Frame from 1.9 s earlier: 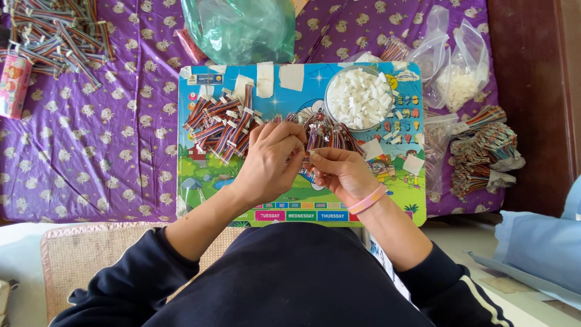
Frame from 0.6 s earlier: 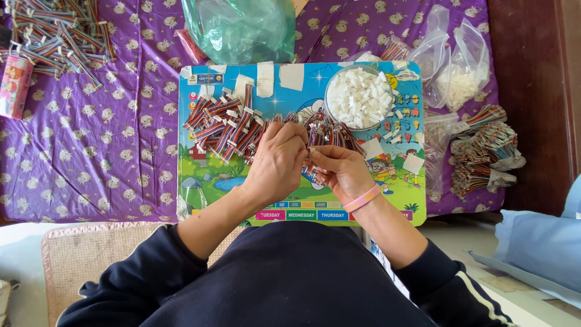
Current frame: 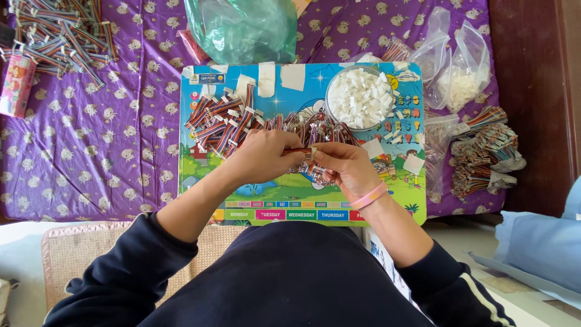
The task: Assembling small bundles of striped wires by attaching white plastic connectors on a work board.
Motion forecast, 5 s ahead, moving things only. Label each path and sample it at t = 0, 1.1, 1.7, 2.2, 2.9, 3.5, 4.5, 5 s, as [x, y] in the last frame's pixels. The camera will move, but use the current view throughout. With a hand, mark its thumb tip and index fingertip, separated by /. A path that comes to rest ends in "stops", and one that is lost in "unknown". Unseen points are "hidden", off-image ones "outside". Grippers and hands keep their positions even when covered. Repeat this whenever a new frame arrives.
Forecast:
striped wire bundle: hidden hidden [320, 137] [312, 131] [330, 116] [321, 129] [334, 147] [335, 144]
handful of white connectors: hidden hidden hidden [364, 99] [355, 140] hidden hidden [352, 145]
left hand: [304, 156]/[297, 157] [309, 156]/[309, 149] [313, 142]/[315, 149] [312, 141]/[315, 148] [337, 137]/[334, 143] [335, 139]/[336, 136] [349, 139]/[348, 154] [332, 136]/[334, 139]
right hand: [313, 155]/[312, 147] [342, 110]/[350, 98] [342, 103]/[351, 97] [364, 72]/[359, 85] [343, 115]/[333, 125] [332, 149]/[332, 152] [335, 123]/[331, 134] [335, 117]/[326, 123]

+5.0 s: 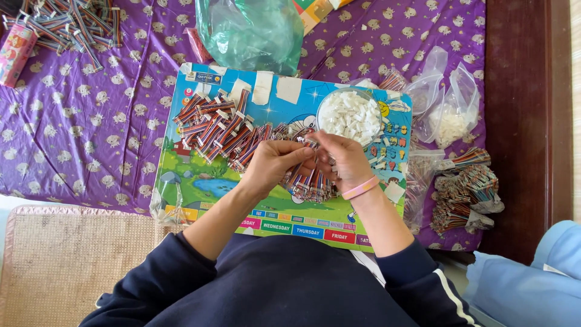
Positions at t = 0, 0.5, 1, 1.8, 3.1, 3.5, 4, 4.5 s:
striped wire bundle: [314, 161] [307, 170] [300, 173] [283, 174] [282, 177] [296, 176] [305, 166] [298, 162]
handful of white connectors: [331, 163] hidden hidden [346, 181] [344, 186] hidden hidden hidden
left hand: [312, 152]/[314, 155] [312, 168]/[316, 169] [310, 171]/[315, 173] [306, 174]/[307, 176] [305, 177]/[306, 177] [303, 176]/[306, 180] [304, 171]/[308, 184] [297, 161]/[293, 177]
right hand: [318, 134]/[310, 138] [314, 155]/[311, 154] [315, 169]/[309, 161] [323, 170]/[317, 162] [317, 176]/[315, 169] [311, 177]/[312, 171] [311, 170]/[312, 163] [303, 168]/[305, 162]

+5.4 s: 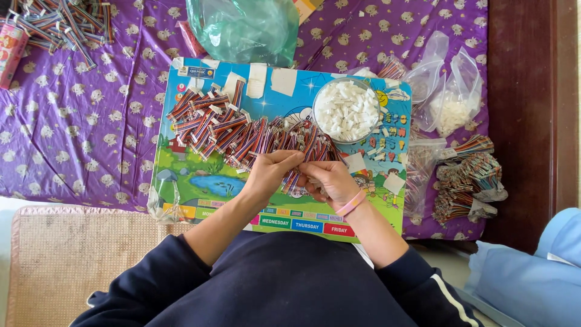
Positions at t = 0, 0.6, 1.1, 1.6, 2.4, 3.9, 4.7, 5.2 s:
striped wire bundle: [295, 174] [296, 159] [314, 167] [308, 167] [288, 175] [272, 171] [283, 171] [299, 157]
white plastic connector: hidden hidden hidden [313, 150] [314, 159] [308, 164] [310, 155] [306, 156]
left hand: [306, 155]/[308, 157] [294, 136]/[303, 140] [311, 159]/[311, 165] [312, 155]/[317, 161] [312, 167]/[315, 173] [300, 173]/[299, 174] [306, 160]/[307, 169] [297, 158]/[300, 165]
right hand: [299, 166]/[297, 170] [304, 178]/[303, 183] [312, 147]/[308, 149] [318, 154]/[316, 139] [312, 155]/[302, 147] [316, 165]/[307, 156] [309, 159]/[308, 153] [307, 160]/[307, 155]

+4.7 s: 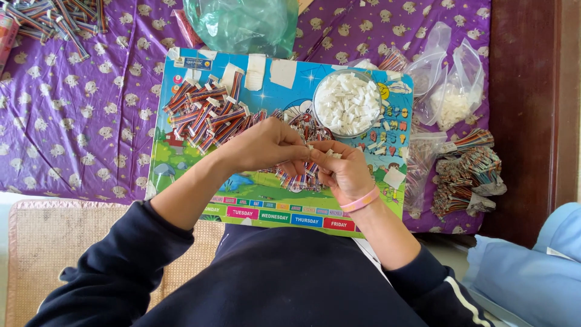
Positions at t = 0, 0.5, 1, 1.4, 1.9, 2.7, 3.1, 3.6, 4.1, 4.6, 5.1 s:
striped wire bundle: [283, 165] [300, 151] [256, 116] hidden hidden hidden hidden hidden hidden hidden hidden
striped wire bundle: hidden hidden hidden hidden [312, 135] [311, 163] [308, 166] [282, 166] [277, 163] stops
handful of white connectors: [333, 155] [331, 156] [349, 152] [363, 149] hidden hidden [341, 162] [349, 166] [349, 167] [350, 169] hidden
white plastic connector: [310, 149] [307, 150] [266, 114] hidden hidden hidden hidden hidden hidden hidden hidden
white plastic connector: hidden hidden hidden hidden hidden hidden [318, 141] [318, 151] [317, 152] [317, 151] [315, 158]
left hand: [307, 154]/[308, 164] [298, 152]/[301, 160] [263, 119]/[258, 130] [324, 157]/[310, 154] [322, 146]/[319, 161] [330, 152]/[329, 160] [312, 147]/[316, 151] [308, 160]/[312, 162] [305, 160]/[308, 163] [306, 162]/[309, 165] [306, 164]/[309, 167]
right hand: [310, 153]/[308, 147] [307, 155]/[307, 149] [341, 122]/[339, 120] [348, 122]/[343, 130] [307, 160]/[309, 166] [312, 130]/[311, 136] [325, 146]/[317, 138] [325, 152]/[317, 147] [324, 154]/[317, 145] [324, 156]/[317, 148] [322, 162]/[316, 154]

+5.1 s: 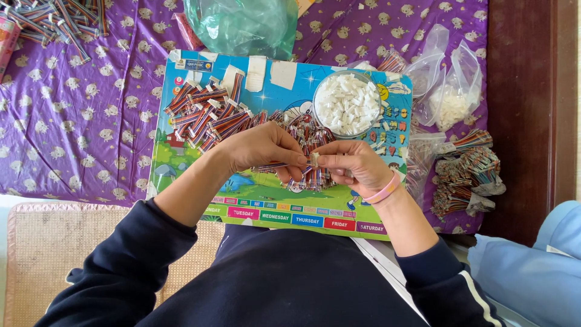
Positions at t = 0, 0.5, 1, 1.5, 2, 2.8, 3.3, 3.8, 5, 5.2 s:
striped wire bundle: [276, 165] [287, 166] [289, 162] [307, 153] [304, 154] [303, 155] [292, 149] hidden hidden hidden
striped wire bundle: hidden hidden hidden hidden hidden hidden hidden hidden [309, 171] [323, 161]
white plastic connector: [314, 158] [309, 161] [313, 152] [316, 150] [314, 152] [312, 154] [306, 149] hidden hidden hidden
left hand: [305, 164]/[308, 167] [302, 166]/[305, 171] [308, 156]/[309, 165] [311, 151]/[311, 164] [304, 151]/[307, 163] [303, 156]/[300, 169] [296, 151]/[292, 159] [311, 173]/[298, 164] [323, 160]/[325, 166] [316, 150]/[321, 152]
right hand: [320, 162]/[315, 154] [311, 165]/[309, 160] [313, 158]/[313, 150] [318, 155]/[314, 146] [314, 159]/[314, 150] [310, 159]/[310, 151] [306, 155]/[307, 148] [339, 132]/[333, 135] [317, 143]/[314, 146] [320, 137]/[316, 138]

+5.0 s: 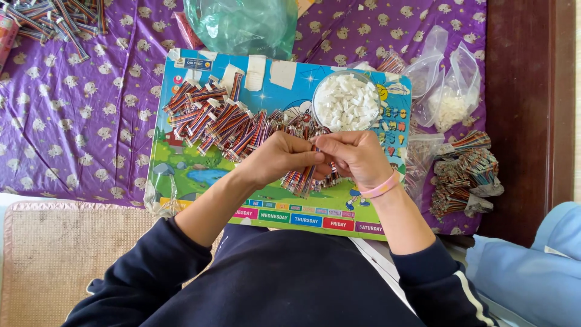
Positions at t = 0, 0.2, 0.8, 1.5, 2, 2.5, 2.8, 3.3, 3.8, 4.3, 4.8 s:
striped wire bundle: [310, 169] [325, 159] [298, 168] [281, 170] [277, 169] [292, 164] [303, 155] [303, 154] [301, 149] [298, 148] hidden
handful of white connectors: hidden hidden [345, 172] [352, 172] hidden hidden hidden hidden hidden hidden [370, 149]
white plastic connector: hidden hidden [320, 153] [320, 158] [315, 158] [313, 155] [313, 151] [311, 152] [309, 147] [305, 148] hidden
left hand: [325, 158]/[327, 164] [318, 147]/[322, 150] [317, 161]/[322, 164] [311, 167]/[313, 171] [310, 165]/[311, 168] [304, 162]/[307, 169] [302, 160]/[310, 167] [299, 154]/[301, 166] [298, 154]/[300, 168] [299, 154]/[294, 157] [294, 123]/[292, 117]
right hand: [319, 140]/[316, 143] [322, 135]/[318, 136] [323, 159]/[313, 149] [326, 160]/[320, 150] [318, 161]/[315, 154] [315, 158]/[314, 153] [315, 155]/[315, 151] [310, 158]/[312, 152] [309, 154]/[310, 149] [306, 152]/[306, 149] [369, 115]/[355, 124]

